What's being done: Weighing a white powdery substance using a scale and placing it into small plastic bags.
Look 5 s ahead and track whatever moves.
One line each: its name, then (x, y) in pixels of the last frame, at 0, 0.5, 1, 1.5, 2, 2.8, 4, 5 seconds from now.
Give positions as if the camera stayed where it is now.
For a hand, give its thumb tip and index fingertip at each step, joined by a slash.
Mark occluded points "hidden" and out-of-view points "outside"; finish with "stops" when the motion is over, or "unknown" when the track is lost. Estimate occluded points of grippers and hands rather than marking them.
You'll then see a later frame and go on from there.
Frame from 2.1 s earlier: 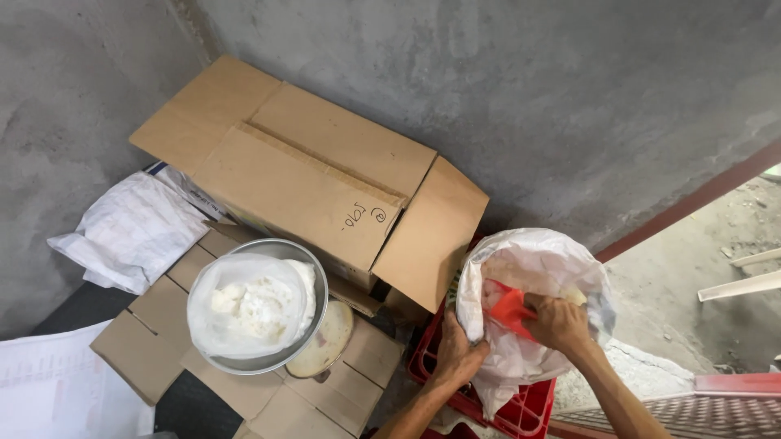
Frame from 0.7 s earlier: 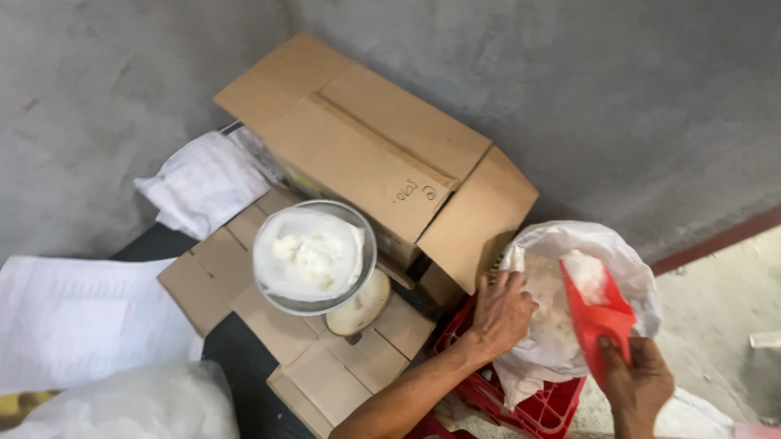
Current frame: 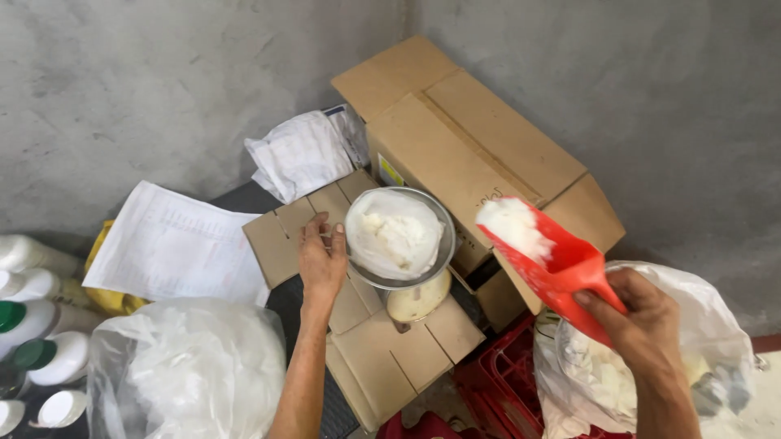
red plastic scoop: (561, 268) (423, 227) (396, 217) (370, 216) (398, 218) (460, 232) (637, 326) (590, 312)
small plastic bag of white powder: (394, 234) (381, 237) (376, 235) (377, 244) (384, 240) (388, 236) (391, 228) (391, 228)
left hand: (340, 230)/(326, 215) (353, 230)/(337, 219) (344, 225)/(349, 217) (339, 225)/(348, 214) (346, 227)/(354, 218) (354, 224)/(344, 202) (574, 349)/(550, 309) (574, 343)/(558, 316)
right hand: (585, 291)/(594, 289) (443, 235)/(452, 220) (411, 228)/(414, 229) (393, 223)/(390, 220) (431, 223)/(406, 217) (487, 250)/(499, 237) (647, 340)/(642, 337) (594, 324)/(602, 314)

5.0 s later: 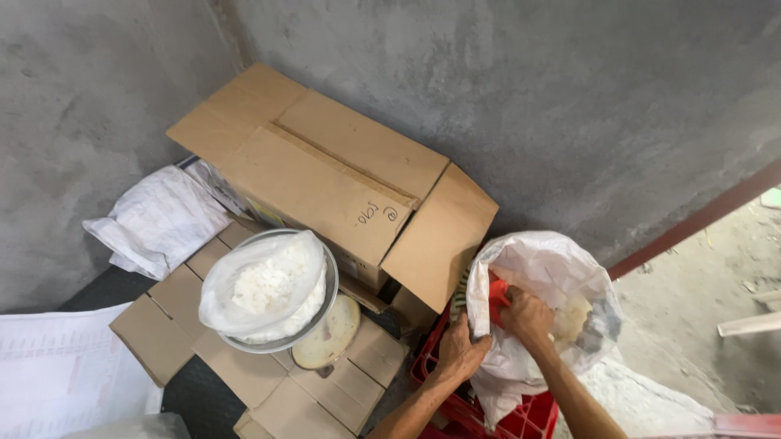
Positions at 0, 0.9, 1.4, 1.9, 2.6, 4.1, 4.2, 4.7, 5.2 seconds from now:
red plastic scoop: (498, 298) (548, 329) (558, 326) (512, 305) (258, 289) (305, 275) (320, 272) (553, 306) (518, 321)
left hand: (489, 336)/(470, 313) (485, 331)/(468, 315) (480, 352)/(458, 311) (332, 297)/(315, 271) (221, 263)/(230, 269) (213, 268)/(210, 251) (211, 270)/(199, 252) (335, 289)/(322, 263) (405, 364)/(407, 341)
right hand: (503, 308)/(508, 295) (555, 353)/(565, 358) (563, 356)/(574, 362) (533, 333)/(544, 336) (317, 281)/(307, 258) (348, 288)/(364, 280) (362, 288)/(375, 283) (581, 335)/(592, 335) (520, 313)/(526, 306)

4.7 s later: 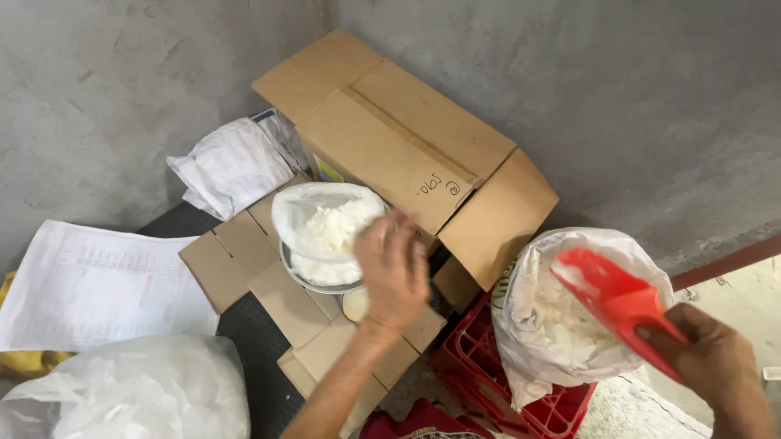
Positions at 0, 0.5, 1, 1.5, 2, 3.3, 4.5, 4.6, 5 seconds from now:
red plastic scoop: (616, 300) (572, 317) (436, 404) stops
small plastic bag of white powder: (326, 234) (326, 234) (326, 234) (319, 245) (319, 234) (273, 234) (333, 265) (330, 262) (322, 246)
left hand: (419, 244)/(412, 217) (467, 328)/(472, 307) (270, 257)/(249, 244) (281, 230)/(280, 225) (284, 234)/(287, 226) (106, 187)/(60, 122) (314, 168)/(300, 157) (307, 156)/(292, 153) (341, 263)/(309, 192)
right hand: (643, 332)/(655, 334) (571, 306)/(578, 301) (402, 201)/(410, 192) (341, 201)/(342, 204) (341, 193)/(333, 200) (370, 88)/(372, 79) (313, 265)/(305, 215) (307, 241)/(303, 212) (319, 204)/(306, 184)

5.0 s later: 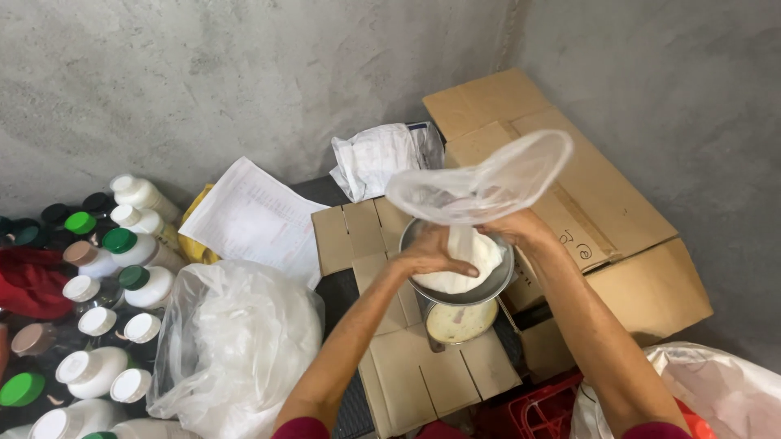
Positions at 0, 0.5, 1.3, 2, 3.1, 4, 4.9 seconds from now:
small plastic bag of white powder: (461, 256) (466, 266) (450, 270) (445, 257) (458, 267) stops
left hand: (474, 278)/(467, 206) (484, 237)/(482, 247) (468, 259)/(474, 250) (454, 263)/(455, 250) (444, 239)/(444, 234) (451, 248)/(453, 239) (455, 252)/(456, 246)
right hand: (473, 219)/(467, 198) (648, 170)/(647, 162) (559, 300)/(551, 312) (351, 275)/(347, 267) (476, 242)/(475, 228) (455, 258)/(460, 253) (463, 251)/(466, 249)

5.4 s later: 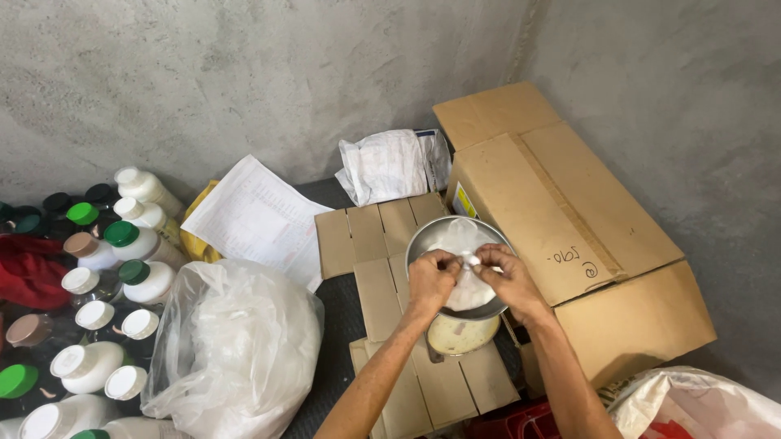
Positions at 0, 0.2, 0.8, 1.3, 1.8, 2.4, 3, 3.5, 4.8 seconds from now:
small plastic bag of white powder: (465, 279) (465, 276) (469, 277) (468, 276) (468, 263) (463, 274) stops
left hand: (457, 264)/(456, 262) (469, 274)/(468, 242) (479, 273)/(474, 255) (470, 267)/(474, 255) (465, 259)/(463, 247) (225, 352)/(215, 332) (219, 383)/(210, 365) (240, 371)/(250, 356) (338, 361)/(344, 360)
right hand: (475, 270)/(472, 265) (477, 267)/(477, 263) (487, 263)/(486, 261) (481, 254)/(479, 256) (483, 235)/(481, 230) (277, 344)/(269, 343) (267, 316)/(257, 284) (246, 285)/(247, 300) (341, 361)/(336, 356)

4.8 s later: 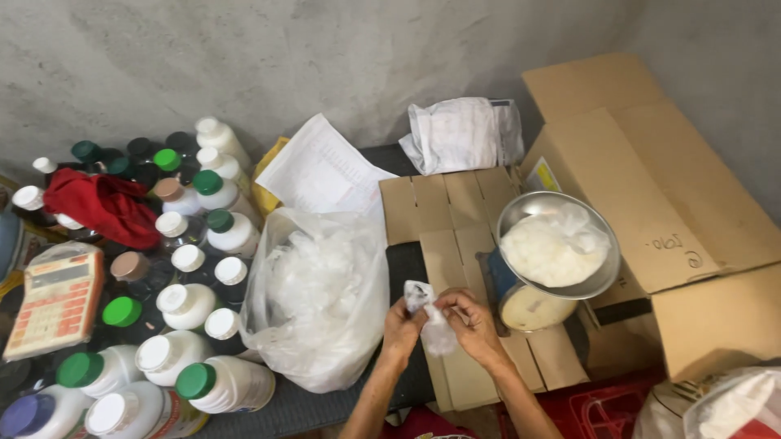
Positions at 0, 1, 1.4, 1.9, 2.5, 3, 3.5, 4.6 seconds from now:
small plastic bag of white powder: (555, 248) (555, 248) (555, 248) (555, 248) (555, 248) (555, 248) (548, 255) (482, 365)
small empty clear plastic bag: (430, 317) (490, 350) (490, 376) (503, 346) (506, 355) (504, 349) (474, 336) (450, 321)
left hand: (435, 312)/(437, 312) (443, 320)/(457, 315) (459, 384)/(473, 383) (428, 299)/(448, 304) (468, 373)/(496, 352) (459, 343)/(454, 317) (440, 334)/(432, 308) (443, 343)/(434, 317)
right hand: (445, 312)/(441, 306) (513, 349)/(506, 345) (539, 330)/(527, 325) (563, 360)/(550, 338) (541, 381)/(538, 328) (554, 369)/(546, 337) (570, 263)/(590, 239) (515, 326)/(507, 331)

